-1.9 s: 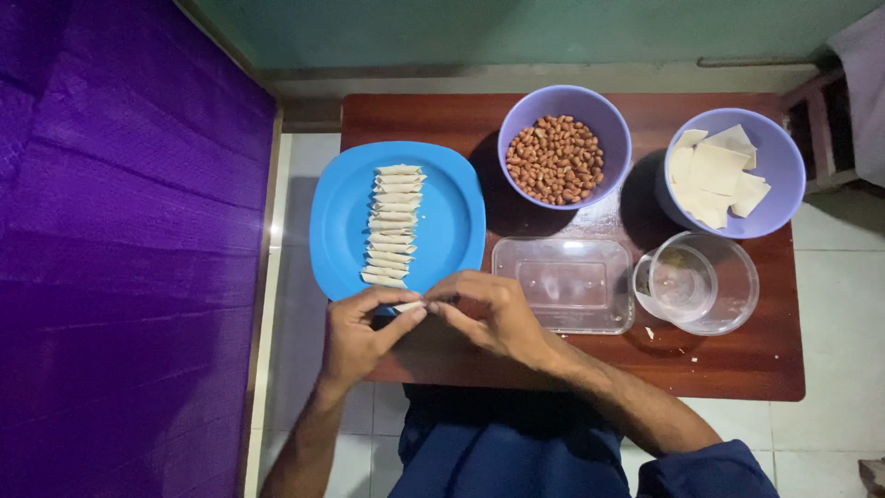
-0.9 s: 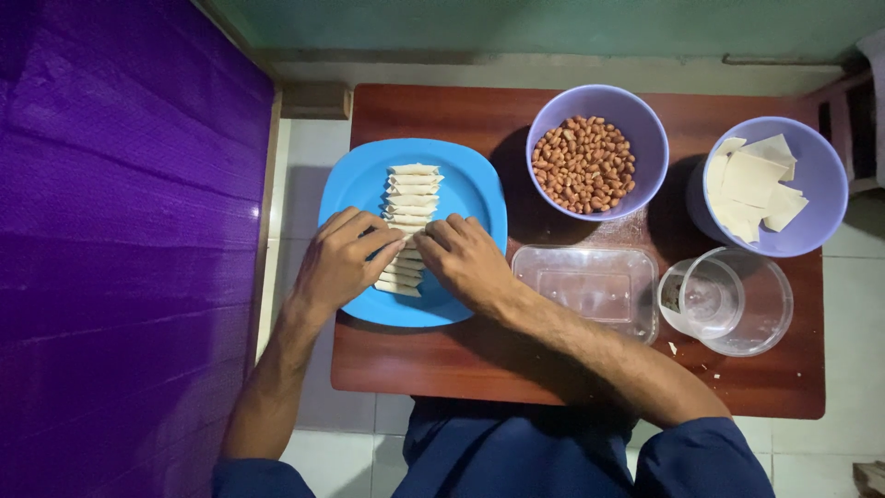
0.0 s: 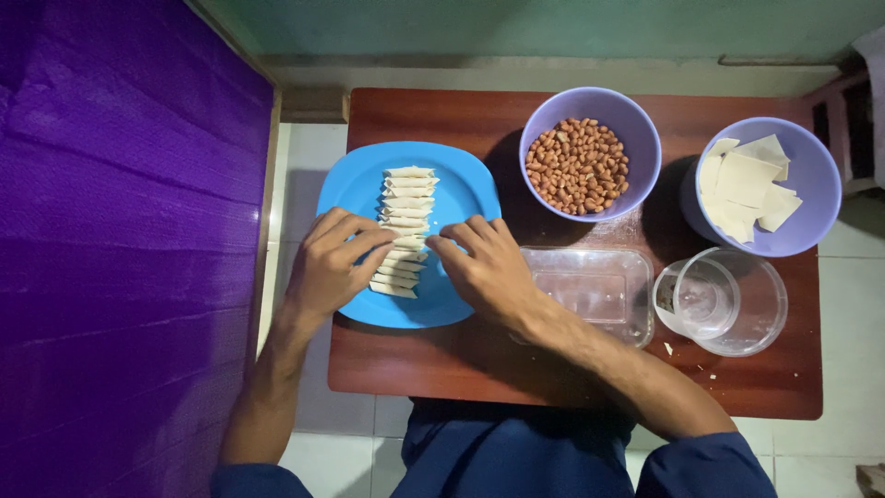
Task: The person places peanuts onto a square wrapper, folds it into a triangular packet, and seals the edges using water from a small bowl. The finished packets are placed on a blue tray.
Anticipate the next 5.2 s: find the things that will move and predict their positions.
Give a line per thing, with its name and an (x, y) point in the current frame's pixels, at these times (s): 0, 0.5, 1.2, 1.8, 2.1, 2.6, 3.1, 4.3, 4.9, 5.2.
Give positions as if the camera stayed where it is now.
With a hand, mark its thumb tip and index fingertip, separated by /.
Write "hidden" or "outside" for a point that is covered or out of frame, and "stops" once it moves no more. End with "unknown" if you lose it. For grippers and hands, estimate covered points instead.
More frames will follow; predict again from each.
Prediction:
square white dough wrapper: (744, 178) (744, 178) (744, 178) (744, 178) (744, 178) (744, 178) (741, 175) (847, 168) (839, 178) (839, 178)
left hand: (389, 240)/(395, 235) (438, 245)/(407, 265) (629, 208)/(666, 140) (588, 179)/(623, 150) (578, 170)/(603, 146) (604, 178)/(632, 145) (654, 185)/(663, 158) (816, 185)/(825, 152) (774, 155)/(768, 152) (774, 147)/(758, 146)
right hand: (442, 249)/(436, 246) (530, 296)/(529, 297) (834, 203)/(835, 168) (784, 220)/(754, 187) (760, 230)/(743, 197) (773, 235)/(726, 204) (756, 230)/(726, 204) (856, 170)/(839, 151) (781, 205)/(786, 190) (747, 183)/(744, 181)

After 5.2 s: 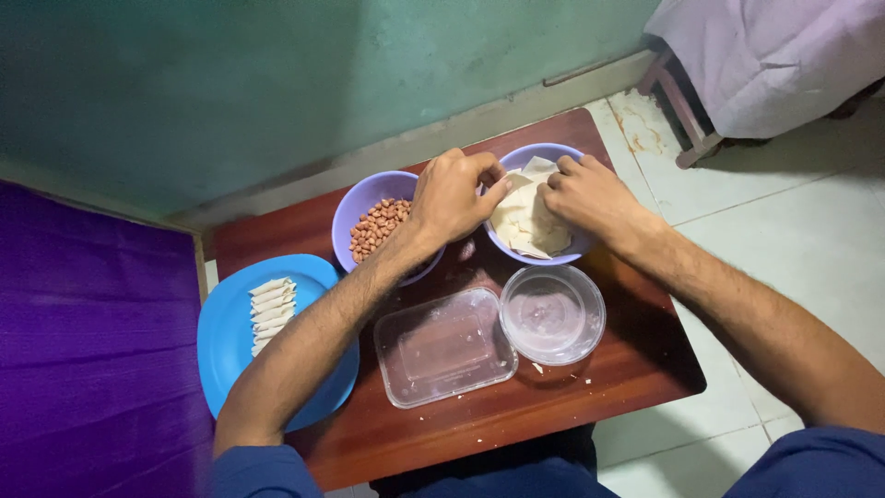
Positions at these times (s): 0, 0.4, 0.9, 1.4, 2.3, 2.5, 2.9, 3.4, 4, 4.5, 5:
square white dough wrapper: (528, 205) (528, 205) (527, 204) (519, 190) (529, 212) (529, 212) (529, 212) hidden hidden hidden hidden
small white dough wrapper: hidden hidden hidden hidden hidden hidden hidden (511, 190) (519, 172) (508, 172) (507, 179)
left hand: (506, 182)/(499, 184) (503, 188)/(499, 186) (508, 190)/(506, 181) (520, 200)/(517, 190) (512, 193)/(511, 181) (514, 183)/(515, 174) (524, 205)/(518, 199) (518, 202)/(520, 184) (514, 187)/(500, 192) (504, 189)/(490, 191) (502, 197)/(488, 197)
right hand: (555, 197)/(553, 195) (547, 203)/(548, 198) (544, 199)/(554, 194) (560, 177)/(565, 173) (562, 209)/(546, 199) (566, 200)/(552, 190) (564, 182)/(552, 171) (551, 190)/(555, 176) (555, 203)/(556, 205) (530, 242)/(524, 198) (562, 223)/(550, 202)

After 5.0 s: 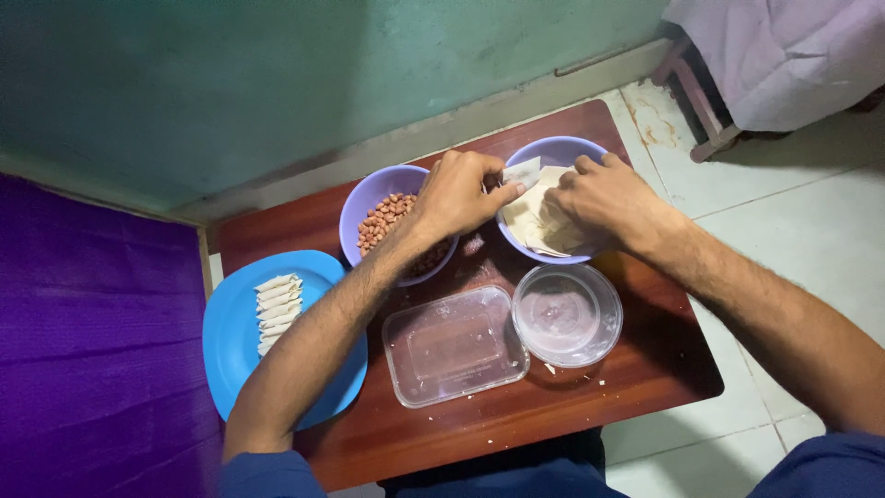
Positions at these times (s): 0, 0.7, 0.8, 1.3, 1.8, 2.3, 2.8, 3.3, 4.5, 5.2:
small white dough wrapper: (521, 174) (519, 171) (519, 169) (512, 166) (517, 162) (540, 172) (548, 168) (552, 187) hidden hidden
square white dough wrapper: hidden hidden hidden (528, 195) (549, 186) (554, 197) (556, 179) (557, 197) hidden hidden
left hand: (517, 193)/(502, 193) (518, 189)/(500, 193) (517, 191)/(500, 192) (517, 188)/(503, 191) (517, 177)/(506, 180) (548, 209)/(567, 187) (545, 180)/(550, 176) (512, 169)/(514, 160) (503, 173)/(508, 167) (505, 173)/(510, 169)
right hand: (576, 220)/(564, 198) (526, 224)/(520, 218) (511, 225)/(513, 217) (507, 215)/(516, 202) (555, 194)/(541, 156) (575, 182)/(561, 135) (571, 160)/(563, 128) (575, 203)/(573, 193) (510, 224)/(509, 210) (522, 224)/(523, 209)

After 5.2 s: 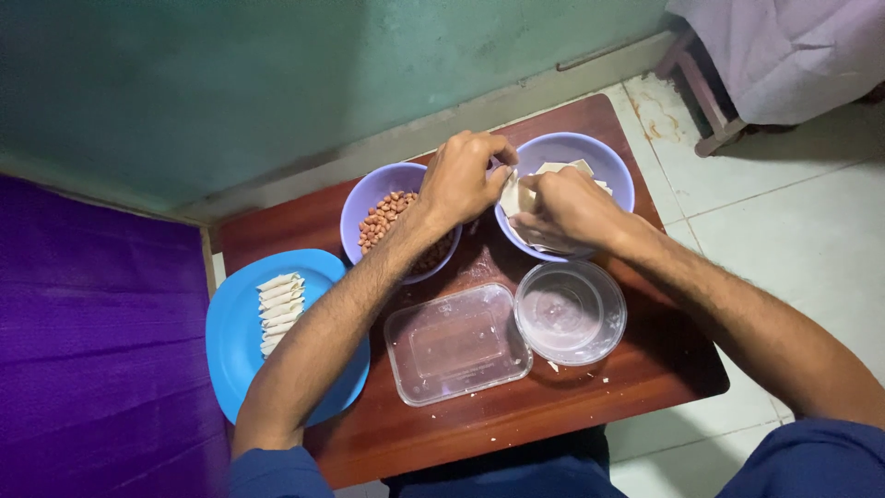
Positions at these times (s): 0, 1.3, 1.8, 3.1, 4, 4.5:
thin white dough wrapper: hidden hidden hidden (533, 210) (592, 145) (554, 188)
left hand: (505, 169)/(510, 165) (501, 176)/(507, 168) (502, 180)/(507, 173) (511, 182)/(512, 173) (538, 179)/(529, 187) (537, 188)/(536, 179)
right hand: (523, 220)/(524, 205) (556, 205)/(549, 183) (531, 215)/(537, 211) (534, 226)/(532, 209) (592, 141)/(586, 142) (547, 181)/(545, 167)

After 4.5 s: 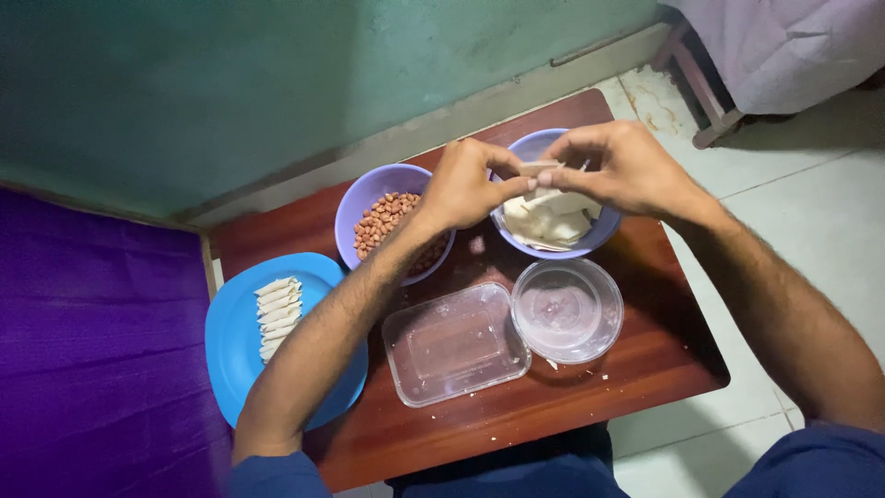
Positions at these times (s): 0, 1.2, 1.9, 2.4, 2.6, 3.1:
thin white dough wrapper: (548, 185) (524, 192) (547, 172) (529, 197) hidden hidden
left hand: (530, 186)/(529, 177) (519, 162)/(519, 155) (533, 185)/(529, 178) (521, 180)/(527, 174) stops
right hand: (540, 179)/(538, 165) (550, 185)/(549, 181) (557, 179)/(557, 169) (533, 210)/(532, 193) (531, 230)/(537, 210) (528, 226)/(528, 213)

